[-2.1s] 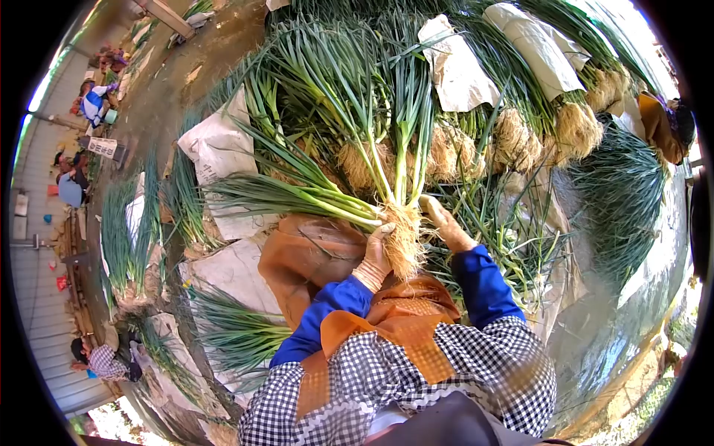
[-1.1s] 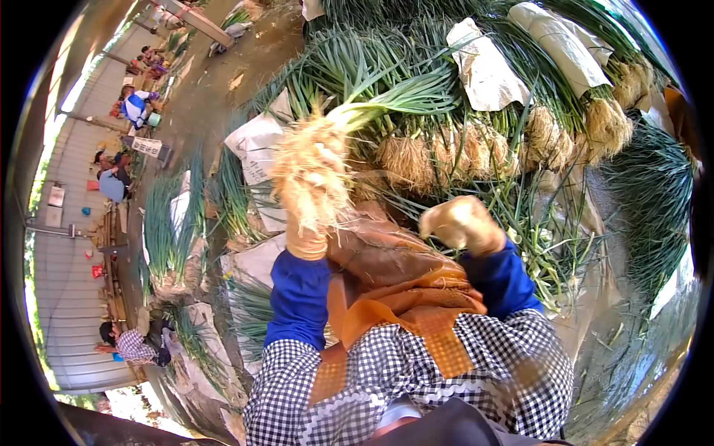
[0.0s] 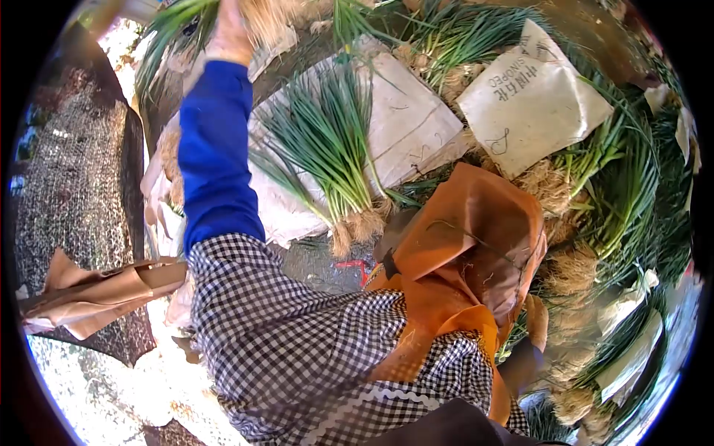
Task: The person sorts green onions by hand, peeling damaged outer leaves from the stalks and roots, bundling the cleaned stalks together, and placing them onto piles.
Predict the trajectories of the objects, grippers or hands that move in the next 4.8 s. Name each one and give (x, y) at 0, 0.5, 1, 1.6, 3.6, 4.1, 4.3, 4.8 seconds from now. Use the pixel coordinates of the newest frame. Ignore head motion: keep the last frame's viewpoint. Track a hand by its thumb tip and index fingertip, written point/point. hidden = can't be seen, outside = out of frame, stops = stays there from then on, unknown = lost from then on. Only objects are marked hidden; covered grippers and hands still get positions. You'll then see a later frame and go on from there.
bunch of green onions with roots: (212, 11) (332, 156) (346, 147) stops
bunch of green onions with roots: hidden hidden (601, 218) (604, 204) (568, 235) (586, 231) (592, 243) (577, 228)
left hand: outside (368, 200)/(375, 200) (392, 172)/(385, 158) (574, 263)/(580, 242) (554, 285)/(559, 286) (551, 287)/(555, 284) (561, 291)/(571, 274) (572, 277)/(570, 280)
right hand: (528, 298)/(528, 297) (527, 311)/(525, 315) (518, 302)/(524, 295) (607, 233)/(612, 231) (573, 302)/(565, 300) (573, 288)/(564, 282) (580, 295)/(569, 286) (543, 314)/(539, 331)

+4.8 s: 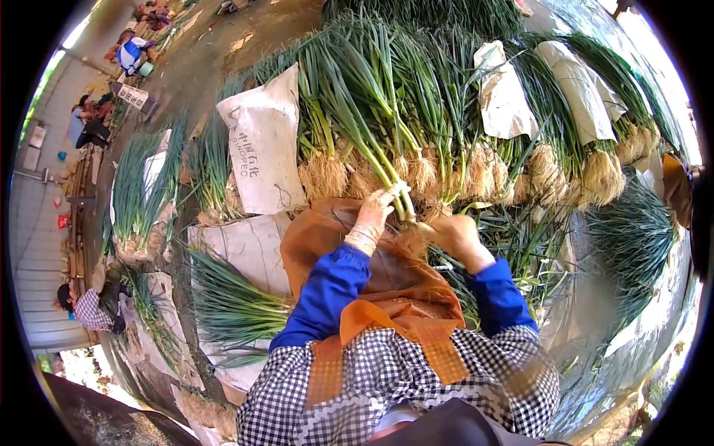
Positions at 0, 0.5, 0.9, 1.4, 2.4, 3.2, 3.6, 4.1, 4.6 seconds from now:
bunch of green onions with roots: (374, 151) (369, 156) (355, 161) (381, 162) (376, 165) (378, 163) (378, 159) stops
left hand: (394, 186)/(404, 185) (395, 202)/(396, 202) (387, 199)/(395, 197) (414, 224)/(413, 218) (395, 223)/(396, 219) (401, 222)/(398, 214) (405, 217)/(400, 212) (407, 220)/(397, 207) (391, 218)/(385, 212)
right hand: (421, 230)/(443, 238) (398, 210)/(393, 211) (397, 195)/(407, 198) (403, 201)/(407, 193) (407, 209)/(417, 211) (409, 248)/(416, 251) (401, 215)/(406, 216) (382, 168)/(400, 165) (448, 253)/(459, 259)

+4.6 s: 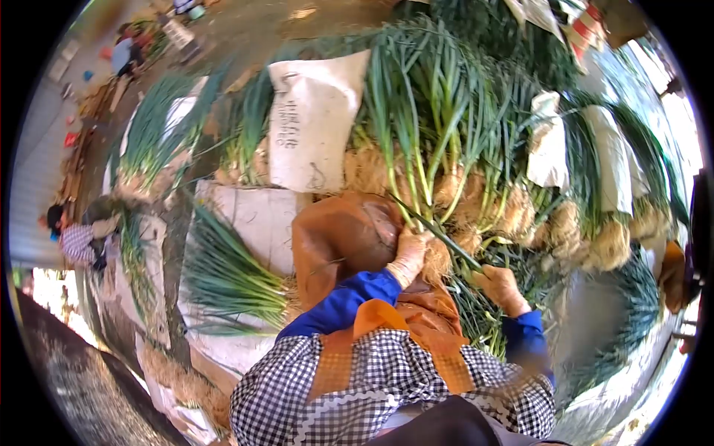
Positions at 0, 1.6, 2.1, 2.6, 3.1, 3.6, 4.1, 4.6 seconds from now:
bunch of green onions with roots: (422, 167) (409, 151) (426, 168) (409, 154) (412, 156) (413, 150) (406, 140) (417, 155)
left hand: (431, 230)/(426, 223) (421, 217)/(422, 213) (431, 224)/(433, 220) (414, 199)/(415, 199) (414, 207)/(427, 206) (416, 206)/(430, 202) (406, 192)/(412, 200) (422, 219)/(434, 224)
right hand: (477, 277)/(484, 285) (486, 292)/(492, 290) (436, 208)/(438, 211) (450, 256)/(453, 244) (419, 216)/(422, 196) (454, 151)/(460, 153) (461, 159)/(462, 162) (474, 252)/(469, 255)

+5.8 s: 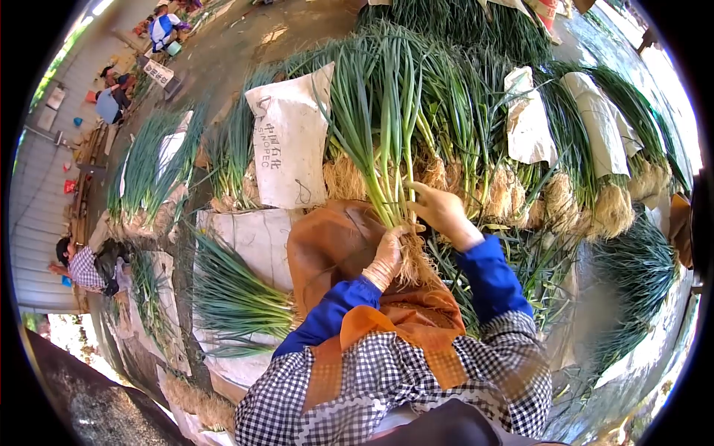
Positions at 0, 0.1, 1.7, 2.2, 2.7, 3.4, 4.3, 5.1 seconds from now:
bunch of green onions with roots: (385, 167) (380, 163) (381, 160) (366, 153) (387, 166) (387, 165) (389, 165) (385, 160)
left hand: (406, 227)/(416, 228) (404, 226)/(414, 226) (395, 223)/(405, 211) (394, 208)/(399, 198) (410, 230)/(418, 226) (406, 226)/(418, 221) (419, 224)/(417, 216) (405, 226)/(416, 225)
right hand: (411, 205)/(414, 187) (397, 200)/(396, 191) (501, 298)/(505, 297) (427, 139)/(434, 142) (465, 267)/(465, 269) (423, 189)/(421, 200) (425, 191)/(437, 193) (421, 159)/(411, 169)

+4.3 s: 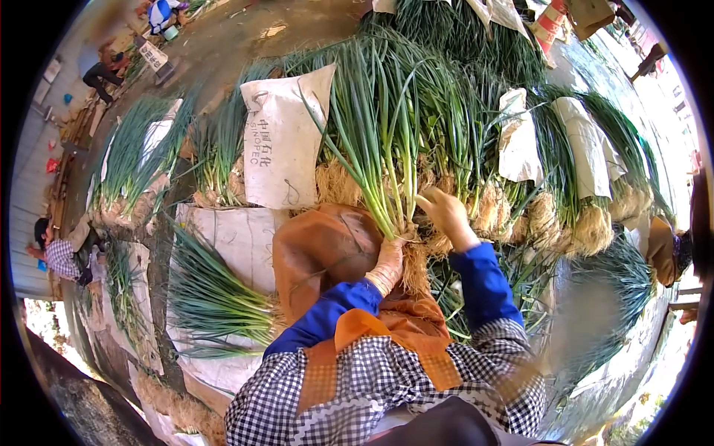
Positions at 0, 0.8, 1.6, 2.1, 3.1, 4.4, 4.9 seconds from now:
left hand: (411, 233)/(409, 224) (397, 234)/(408, 234) (401, 231)/(409, 230) (403, 231)/(412, 228) (413, 238)/(416, 231) (400, 231)/(410, 231) (407, 232)/(422, 234)
right hand: (420, 201)/(430, 204) (418, 169)/(408, 179) (417, 214)/(421, 216) (474, 213)/(478, 217) (436, 196)/(448, 199) (427, 201)/(431, 212) (444, 229)/(446, 222)

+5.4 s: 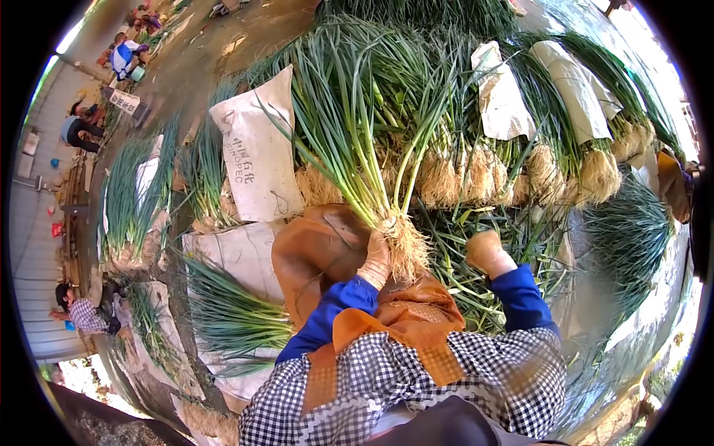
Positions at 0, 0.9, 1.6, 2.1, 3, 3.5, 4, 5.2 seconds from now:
bunch of green onions with roots: (368, 165) (381, 168) (366, 167) (365, 163) (380, 170) (375, 172) (372, 171) (287, 136)
left hand: (389, 218)/(397, 215) (400, 224)/(408, 221) (384, 227)/(396, 214) (384, 229)/(402, 218) (401, 239)/(408, 232) (398, 234)/(408, 226) (394, 235)/(401, 230) (272, 216)/(284, 185)
right hand: (456, 249)/(459, 244) (428, 200)/(429, 199) (481, 176)/(470, 179) (450, 149)/(456, 152) (440, 172)/(421, 177) (479, 233)/(478, 244) (410, 193)/(413, 192) (433, 218)/(436, 207)

